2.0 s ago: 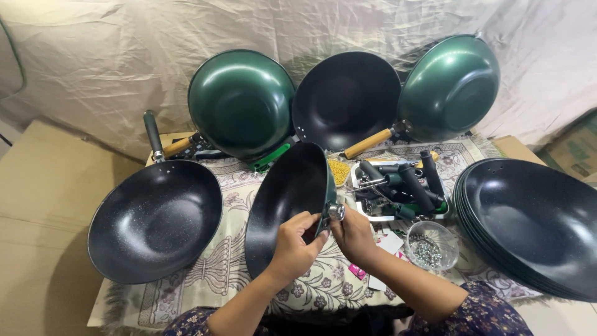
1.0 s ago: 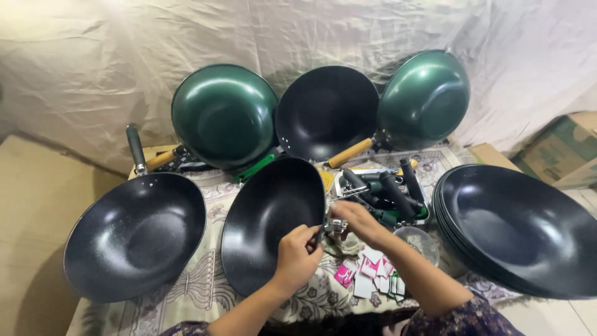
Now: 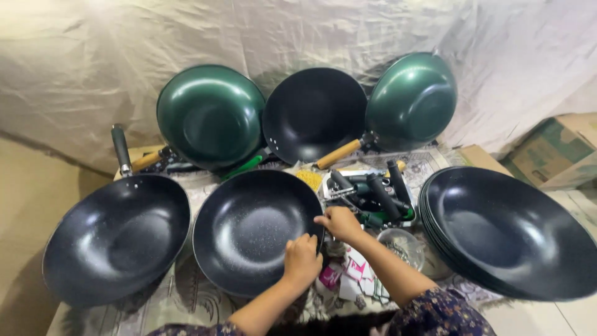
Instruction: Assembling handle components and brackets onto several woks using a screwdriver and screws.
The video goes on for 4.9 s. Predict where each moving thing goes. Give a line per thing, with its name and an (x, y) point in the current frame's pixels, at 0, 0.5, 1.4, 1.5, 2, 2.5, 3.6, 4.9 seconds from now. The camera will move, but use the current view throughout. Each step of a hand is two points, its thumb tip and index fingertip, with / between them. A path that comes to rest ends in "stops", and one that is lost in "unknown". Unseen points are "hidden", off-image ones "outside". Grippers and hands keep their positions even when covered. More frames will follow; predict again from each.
left hand: (314, 254)/(314, 246) (363, 249)/(364, 234) (396, 243)/(391, 249) (393, 245)/(391, 251) (396, 251)/(391, 250) (396, 250)/(397, 248) (392, 239)/(385, 237) (400, 237)/(396, 242)
right hand: (317, 220)/(328, 225) (364, 227)/(366, 223) (397, 249)/(400, 251) (399, 250)/(399, 255) (404, 251)/(402, 250) (406, 247)/(404, 244) (409, 248)/(403, 250) (407, 240)/(405, 245)

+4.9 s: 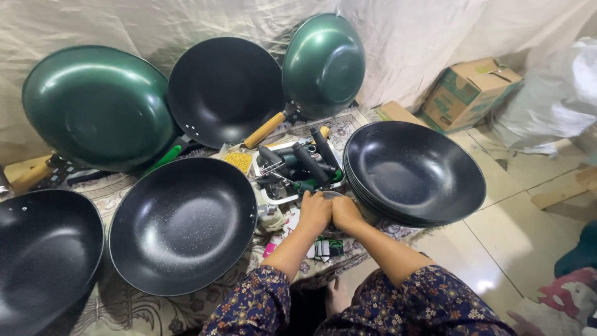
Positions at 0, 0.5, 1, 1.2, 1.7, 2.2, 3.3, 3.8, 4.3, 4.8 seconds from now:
black wok with green exterior and metal bracket: (183, 226) (183, 226) (183, 226) (183, 226) (183, 226) (183, 226) (183, 226) (179, 236) stops
small silver screw: hidden hidden hidden hidden (331, 203) (328, 203) (244, 213) hidden hidden hidden
left hand: (330, 205)/(328, 211) (329, 205)/(326, 212) (330, 206)/(331, 208) (330, 211)/(328, 216) (330, 209)/(327, 207) (325, 205)/(325, 205) (242, 213)/(247, 216) (243, 247)/(236, 238) (250, 252)/(235, 240) (250, 253)/(238, 242)
right hand: (334, 207)/(334, 212) (333, 208)/(334, 213) (333, 215)/(333, 220) (335, 213)/(337, 217) (336, 208)/(335, 209) (333, 208)/(333, 209) (244, 217)/(243, 210) (237, 224)/(238, 222) (241, 228)/(241, 229) (229, 235)/(235, 233)

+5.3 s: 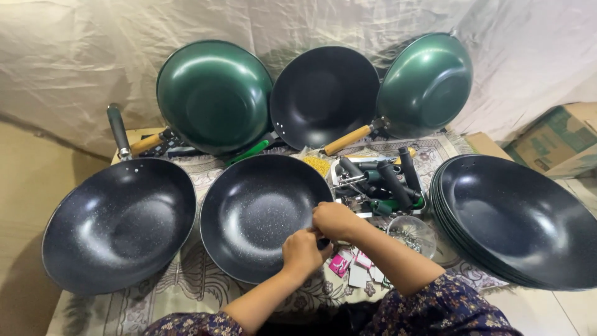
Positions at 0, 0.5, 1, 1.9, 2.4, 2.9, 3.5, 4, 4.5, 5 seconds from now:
small silver nut: hidden hidden hidden hidden hidden hidden hidden (318, 223) (305, 221) (305, 217)
left hand: (333, 247)/(319, 242) (330, 250)/(321, 243) (331, 247)/(321, 236) (403, 238)/(399, 232) (404, 231)/(403, 232) (409, 230)/(408, 236) (397, 240)/(394, 230) (313, 229)/(314, 225) (304, 224)/(306, 225) (306, 219)/(312, 223)
right hand: (318, 230)/(322, 230) (332, 235)/(332, 233) (340, 230)/(330, 226) (407, 237)/(406, 236) (407, 226)/(406, 230) (409, 224)/(407, 231) (400, 224)/(404, 226) (324, 225)/(323, 222) (308, 222)/(307, 219) (306, 222)/(305, 214)

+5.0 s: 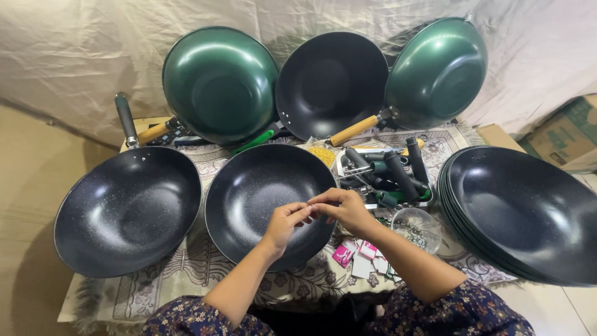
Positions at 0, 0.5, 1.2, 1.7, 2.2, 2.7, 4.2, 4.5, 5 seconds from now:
black wok with green exterior and metal bracket: (271, 207) (271, 207) (269, 204) (262, 198) (257, 196) (261, 199) stops
small silver nut: (310, 204) (318, 202) (335, 197) (347, 169) (315, 186) (312, 192) stops
left hand: (311, 207)/(317, 211) (318, 205)/(324, 210) (326, 237)/(325, 219) (315, 216)/(316, 200) (299, 213)/(301, 189) (306, 221)/(309, 197) stops
right hand: (311, 209)/(310, 202) (320, 205)/(321, 198) (333, 201)/(337, 194) (346, 174)/(352, 164) (314, 190)/(320, 180) (308, 199)/(315, 189) (314, 197)/(316, 194) stops

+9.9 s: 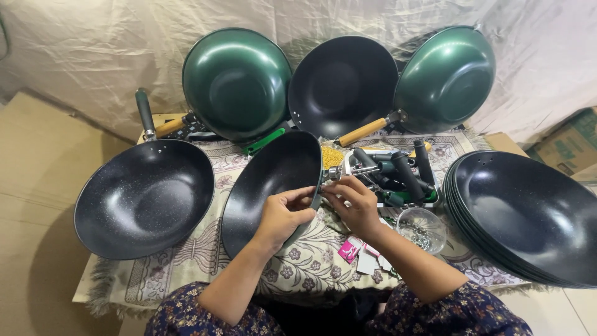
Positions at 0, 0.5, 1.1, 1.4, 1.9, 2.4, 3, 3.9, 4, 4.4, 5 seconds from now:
black wok with green exterior and metal bracket: (271, 194) (271, 195) (273, 194) (273, 195) (271, 196) (281, 203) stops
left hand: (313, 216)/(314, 191) (316, 217)/(316, 192) (315, 217)/(317, 192) (317, 217)/(318, 192) (317, 216)/(319, 192) (334, 230)/(336, 209) (343, 235)/(339, 218) (415, 224)/(412, 224) (415, 222)/(413, 223) (422, 217)/(417, 221) (421, 215)/(414, 220)
right hand: (323, 191)/(324, 187) (323, 193)/(326, 191) (325, 193)/(326, 188) (324, 194)/(325, 191) (328, 193)/(327, 192) (351, 186)/(348, 189) (355, 212)/(353, 201) (427, 223)/(425, 225) stops

